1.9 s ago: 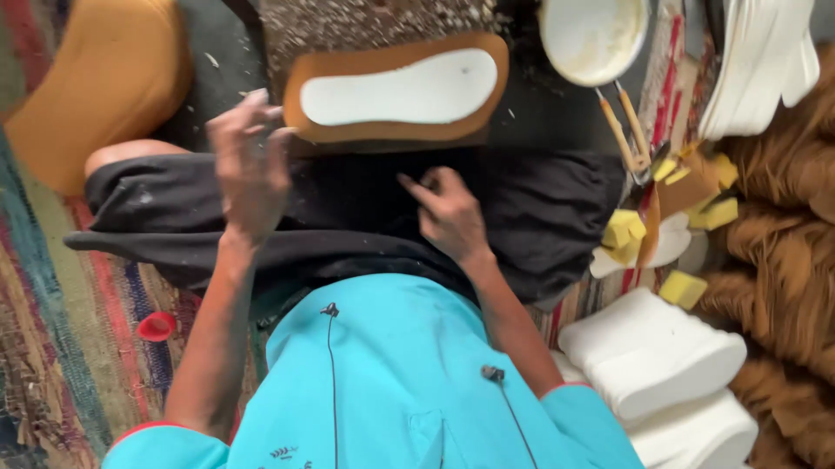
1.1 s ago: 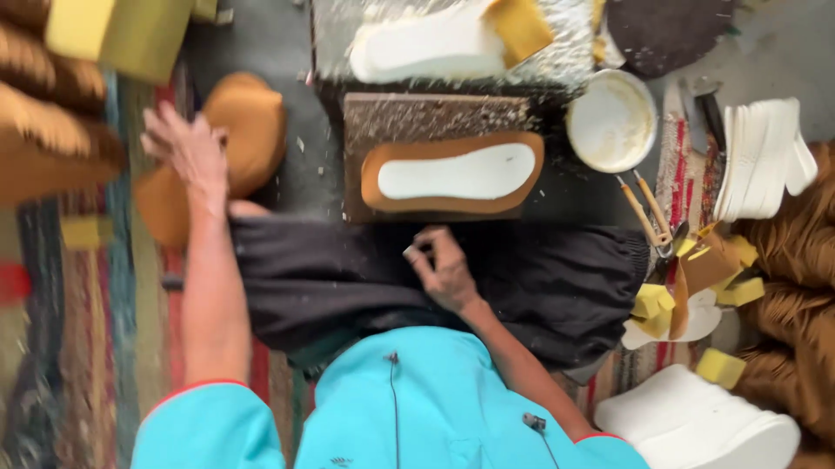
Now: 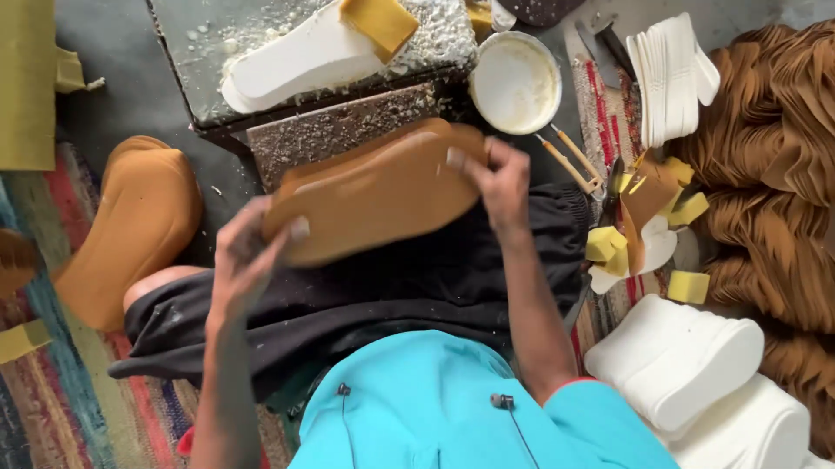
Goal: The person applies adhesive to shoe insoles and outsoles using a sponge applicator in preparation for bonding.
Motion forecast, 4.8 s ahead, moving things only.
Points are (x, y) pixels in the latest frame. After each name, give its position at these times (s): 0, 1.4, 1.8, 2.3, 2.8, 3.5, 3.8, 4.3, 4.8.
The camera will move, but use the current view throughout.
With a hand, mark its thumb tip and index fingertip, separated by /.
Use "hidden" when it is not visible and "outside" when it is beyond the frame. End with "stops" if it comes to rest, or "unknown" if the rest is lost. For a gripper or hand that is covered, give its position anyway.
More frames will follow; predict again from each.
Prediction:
yellow-orange glue sponge: (380, 21) (424, 24) (494, 90) (360, 25) (261, 30) (193, 107) (380, 115) outside (367, 13)
brown sole-shaped sheet: (376, 198) (354, 170) stops
white foam insole: (305, 60) (305, 60) (305, 60) (305, 60) (305, 60) (305, 60) (313, 36) (209, 68) (355, 212)
left hand: (301, 229)/(296, 205) (256, 106)/(229, 88) (240, 106)/(230, 88) (233, 110)/(242, 91) (240, 119)/(251, 105) outside (243, 105)/(249, 76) (84, 127)/(77, 118) (273, 237)/(264, 216)
right hand: (450, 156)/(454, 151) (420, 43)/(433, 9) (509, 103)/(511, 86) (358, 80)/(359, 21) (290, 68)/(272, 38) (247, 154)/(241, 119) (389, 154)/(394, 116) (356, 30)/outside (430, 187)/(438, 178)

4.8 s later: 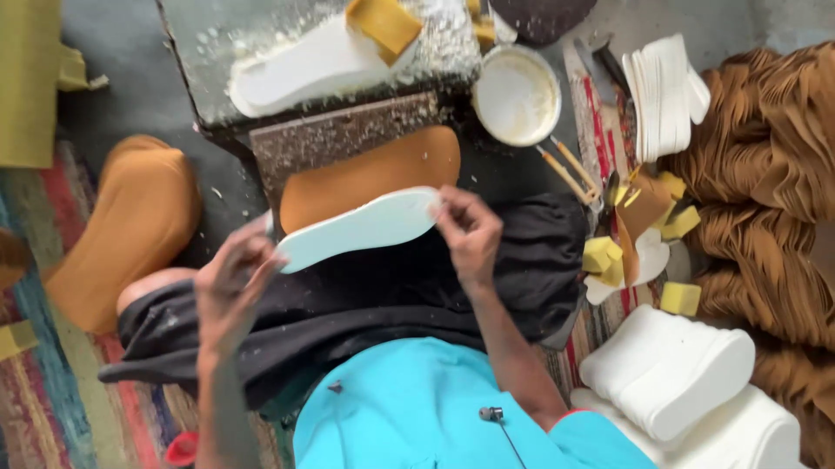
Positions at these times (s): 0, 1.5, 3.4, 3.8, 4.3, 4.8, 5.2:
brown sole-shaped sheet: (124, 232) (124, 232) (124, 232) (124, 232) (138, 249) (148, 258) (435, 278)
white foam insole: (359, 228) (360, 182) (384, 186) stops
left hand: (274, 251)/(266, 230) (300, 202)/(257, 165) outside (87, 200)/(51, 199) (119, 215)/(113, 221) (112, 229)/(105, 222) (378, 298)/(387, 265)
right hand: (433, 203)/(441, 194) (427, 205)/(376, 171) (509, 214)/(514, 209) (389, 342)/(386, 343) (406, 364)/(397, 351) (412, 310)/(414, 307) (439, 276)/(428, 261)

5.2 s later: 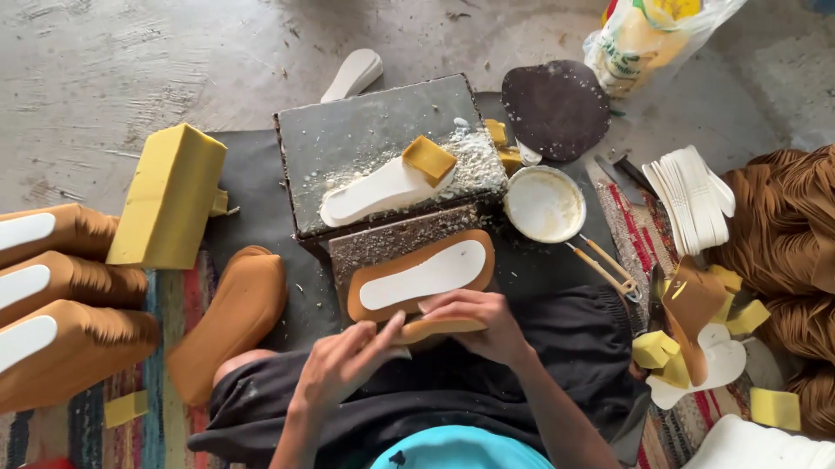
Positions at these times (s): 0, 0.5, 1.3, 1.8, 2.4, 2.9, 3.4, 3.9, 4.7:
yellow-orange glue sponge: (428, 159) (428, 159) (428, 159) (407, 150) (532, 197) (535, 180) (430, 142) (448, 146) (418, 217)
brown sole-shaped sheet: (437, 327) (415, 280) (395, 261) (402, 267) stops
left hand: (392, 352)/(399, 318) (336, 307)/(340, 291) (328, 291)/(320, 278) (320, 213)/(315, 203) (322, 217)/(324, 203) (308, 211)/(318, 204) (309, 216)/(323, 201) (333, 200)/(324, 202) (318, 218)/(318, 207)
right hand: (445, 331)/(431, 313) (479, 256)/(482, 245) (528, 273)/(536, 273) (408, 173)/(408, 147) (537, 216)/(538, 200) (532, 197)/(552, 171) (434, 166)/(433, 162) (444, 161)/(442, 140) (422, 242)/(439, 219)

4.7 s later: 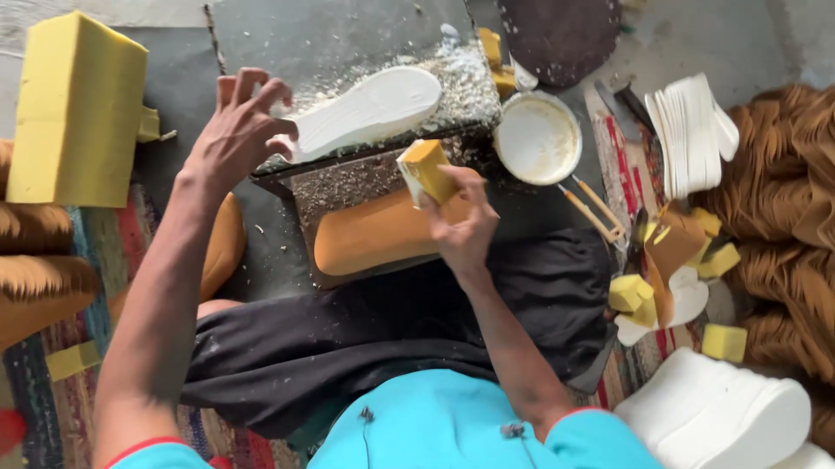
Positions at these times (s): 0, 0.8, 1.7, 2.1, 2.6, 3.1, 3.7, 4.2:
yellow-orange glue sponge: (427, 172) (428, 104) stops
white foam insole: (359, 113) (277, 228) (389, 253) (416, 227) (405, 221) (405, 223) (407, 219) (420, 219)
left hand: (294, 160)/(292, 146) (177, 272)/(167, 274) (296, 290)/(295, 281) (339, 255)/(314, 236) (339, 243)/(317, 229) (343, 244)/(318, 231) (348, 242)/(349, 227) (198, 244)/(177, 238)
right hand: (425, 195)/(447, 168) (418, 310)/(415, 295) (480, 210)/(482, 188) (490, 203)/(508, 183) (462, 198)/(480, 184) (470, 245)/(422, 214) (470, 249)/(424, 212) (571, 242)/(560, 236)

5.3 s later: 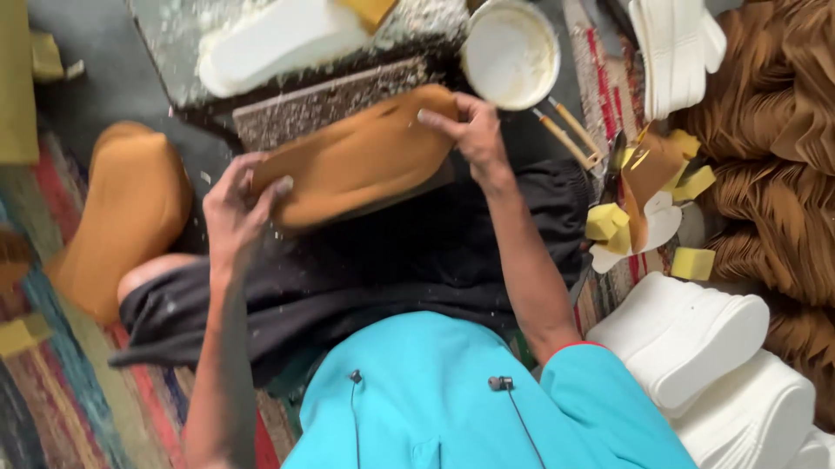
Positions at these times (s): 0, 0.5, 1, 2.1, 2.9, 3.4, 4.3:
yellow-orange glue sponge: (369, 10) (369, 10) outside outside (282, 40) (277, 36) outside
white foam insole: (287, 44) (287, 44) (287, 44) (287, 44) (287, 44) (287, 44) (229, 149)
left hand: (286, 182)/(271, 159) (241, 181)/(222, 168) (245, 83)/(221, 63) (229, 97)/(252, 69) outside (219, 95)/(224, 69) (80, 215)/(72, 210)
right hand: (427, 115)/(431, 109) (432, 120)/(462, 104) (448, 21)/outside (372, 16)/outside (273, 49)/(277, 34) (296, 84)/(264, 36) (339, 75)/(345, 20)

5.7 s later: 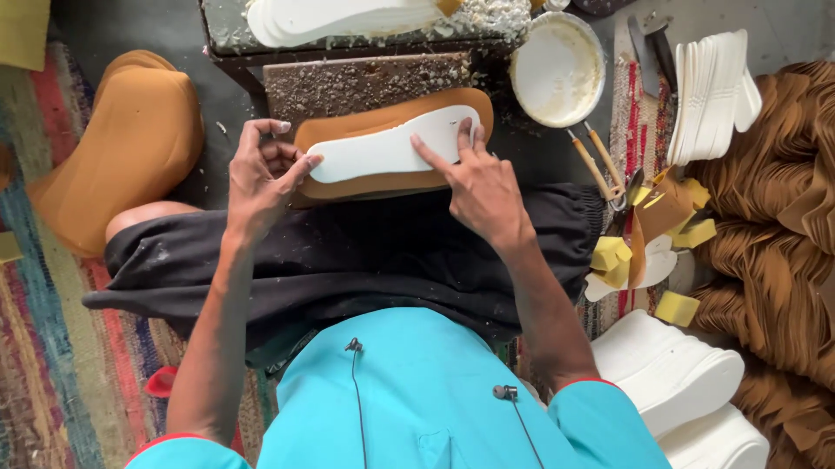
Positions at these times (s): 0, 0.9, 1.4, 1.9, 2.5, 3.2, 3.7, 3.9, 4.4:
yellow-orange glue sponge: (449, 5) (449, 5) (449, 5) (449, 5) (449, 5) (449, 5) (648, 66) (579, 85) (529, 10)
brown sole-shaped sheet: (117, 154) (118, 149) (176, 146) (386, 241) (407, 148) stops
left hand: (315, 158)/(285, 133) (117, 110)/(90, 94) (155, 153)/(163, 131) (292, 276)/(306, 238) (305, 167)/(302, 150) (283, 76)/(268, 55) (319, 52)/(287, 5) (318, 44)/(291, 23) (306, 58)/(290, 38)
right hand: (463, 178)/(417, 135) (381, 294)/(382, 297) (390, 259)/(403, 255) (452, 213)/(450, 205) (477, 133)/(483, 128) (502, 57)/(528, 59) (613, 92)/(651, 59) (571, 115)/(582, 81) (480, 61)/outside

